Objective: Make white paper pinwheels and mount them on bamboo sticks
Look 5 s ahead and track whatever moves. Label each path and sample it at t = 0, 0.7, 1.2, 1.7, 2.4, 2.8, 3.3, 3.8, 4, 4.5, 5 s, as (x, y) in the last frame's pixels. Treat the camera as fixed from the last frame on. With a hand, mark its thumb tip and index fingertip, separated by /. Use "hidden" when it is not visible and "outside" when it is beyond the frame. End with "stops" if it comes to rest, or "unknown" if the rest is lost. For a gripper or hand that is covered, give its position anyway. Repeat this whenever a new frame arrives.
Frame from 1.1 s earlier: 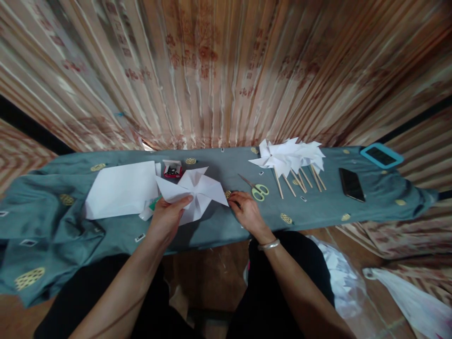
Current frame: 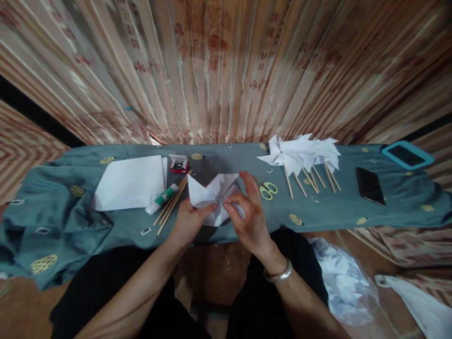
right hand: (227, 204)/(224, 206) (224, 205)/(221, 206) (222, 206)/(220, 207) (222, 207)/(220, 208) (222, 207)/(220, 206) (220, 207)/(219, 206) (218, 207)/(244, 176) (220, 208)/(239, 181) (219, 208)/(237, 181) stops

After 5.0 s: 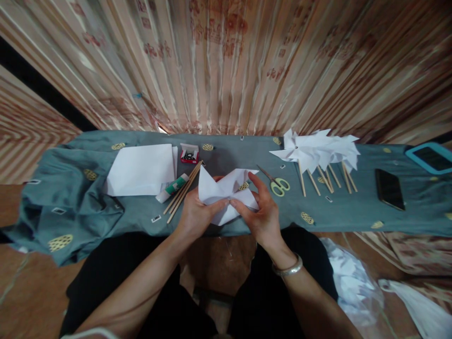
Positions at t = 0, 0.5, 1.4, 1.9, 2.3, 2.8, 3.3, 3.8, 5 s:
white paper pinwheel: (227, 195) (228, 197) (227, 198) (228, 197) (227, 196) (227, 196) (228, 200) (244, 197) (252, 194)
small metal thumbtack: (230, 200) (230, 199) (230, 200) (230, 200) (230, 197) (230, 199) (230, 202) hidden (256, 195)
left hand: (230, 200)/(223, 180) (230, 200)/(224, 182) (231, 200)/(222, 179) (230, 199)/(220, 179) (229, 198)/(219, 178) (230, 199)/(219, 180) (232, 201)/(222, 183) (202, 179)/(205, 174) (217, 191)/(218, 188)
right hand: (232, 200)/(247, 175) (232, 200)/(247, 176) (232, 200)/(243, 178) (233, 200)/(243, 178) (242, 195)/(247, 177) (238, 201)/(235, 198) (231, 203)/(234, 203) (248, 200)/(251, 201) (259, 197)/(256, 196)

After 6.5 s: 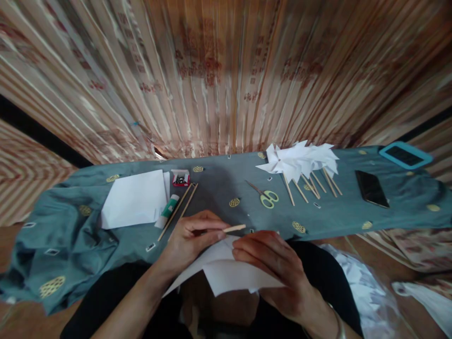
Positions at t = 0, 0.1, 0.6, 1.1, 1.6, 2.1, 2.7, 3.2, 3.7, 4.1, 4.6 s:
white paper pinwheel: (226, 266) (229, 266) (239, 263) (240, 263) (239, 258) (232, 226) (213, 236) (209, 235) (212, 234) (209, 238) (208, 236)
bamboo stick: (214, 234) (219, 237) (230, 238) (231, 240) (231, 239) (198, 275) (189, 289) (189, 286) (193, 295) (200, 299) (206, 292)
small metal thumbtack: hidden hidden hidden hidden hidden (236, 226) (215, 234) hidden hidden hidden hidden
left hand: (224, 233)/(229, 229) (228, 238)/(233, 235) (232, 240)/(235, 237) (230, 241)/(233, 238) (230, 243)/(232, 240) (232, 237)/(229, 245) (214, 251)/(212, 251) (211, 250)/(210, 246) (207, 262)/(213, 254) (210, 279)/(215, 278) (210, 276)/(215, 264)
right hand: (249, 268)/(230, 258) (252, 270)/(233, 255) (256, 271)/(245, 248) (257, 270)/(245, 245) (256, 256)/(245, 243) (238, 225)/(241, 230) (214, 234)/(219, 231) (209, 233)/(215, 228) (211, 235)/(216, 227) (208, 239)/(213, 233) (207, 238)/(213, 234)

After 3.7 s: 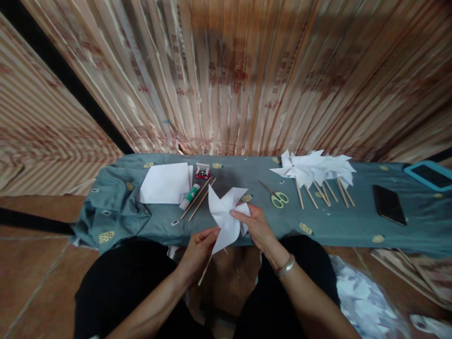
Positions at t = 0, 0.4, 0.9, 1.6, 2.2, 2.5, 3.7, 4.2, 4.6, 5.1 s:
white paper pinwheel: (229, 215) (225, 218) (223, 220) (224, 220) (224, 221) (223, 219) (223, 218) (230, 212) (243, 198) (249, 195)
bamboo stick: (211, 256) (214, 265) (219, 262) (221, 260) (220, 260) (221, 258) (220, 258) (212, 244) (220, 217) (229, 207)
left hand: (225, 233)/(228, 232) (224, 251)/(226, 253) (223, 249)/(227, 243) (224, 242)/(231, 243) (223, 242)/(230, 242) (224, 241)/(232, 243) (224, 242)/(228, 243) (223, 239)/(225, 247) (225, 216)/(227, 226) (233, 206)/(233, 217)
right hand: (229, 213)/(232, 211) (225, 219)/(228, 217) (223, 220)/(227, 219) (227, 219)/(230, 219) (226, 219)/(230, 219) (225, 219)/(229, 219) (223, 218)/(229, 218) (231, 213)/(232, 210) (245, 199)/(246, 199) (251, 194)/(252, 194)

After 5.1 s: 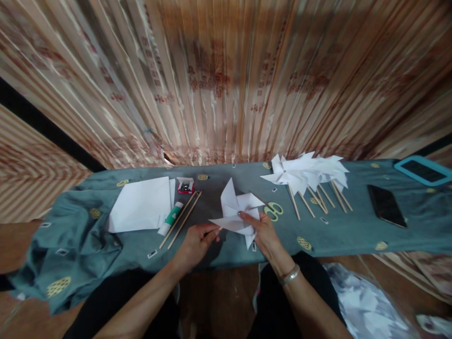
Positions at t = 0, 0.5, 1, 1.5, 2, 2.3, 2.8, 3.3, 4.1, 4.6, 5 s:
white paper pinwheel: (237, 214) (239, 212) (236, 218) (230, 219) (232, 223) (227, 224) (225, 219) (222, 214) (217, 213) stops
bamboo stick: (215, 232) (219, 229) (210, 233) (208, 238) (209, 225) (197, 229) stops
small metal thumbtack: hidden hidden hidden hidden (233, 223) (229, 223) (225, 219) stops
left hand: (219, 231)/(220, 244) (222, 228)/(224, 238) (212, 235)/(220, 239) (213, 235)/(218, 241) (210, 210)/(219, 205) (229, 229)/(226, 221) (226, 220)/(222, 216) (222, 217)/(220, 215) stops
right hand: (240, 214)/(241, 212) (240, 211)/(241, 210) (237, 218)/(239, 218) (231, 220)/(233, 217) (234, 224)/(236, 220) (229, 223)/(232, 220) (230, 217)/(253, 193) (232, 221)/(226, 211) (225, 220)/(221, 216) stops

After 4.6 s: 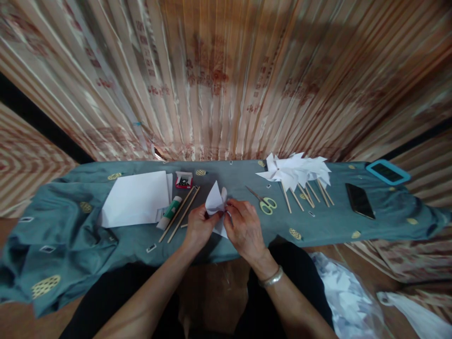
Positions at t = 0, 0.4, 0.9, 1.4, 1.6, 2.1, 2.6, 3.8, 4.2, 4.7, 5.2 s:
white paper pinwheel: (218, 207) (217, 205) (218, 205) (219, 207) (219, 206) (219, 205) (217, 205) (219, 209) (219, 209) (221, 214) (221, 217)
right hand: (228, 212)/(222, 209) (226, 213)/(221, 210) (227, 213)/(222, 212) (226, 213)/(223, 212) (226, 213)/(223, 212) (226, 212)/(222, 212) (227, 213)/(222, 212) (228, 213)/(226, 213) (228, 215)/(226, 214) (226, 217)/(226, 217) (226, 219)/(227, 220)

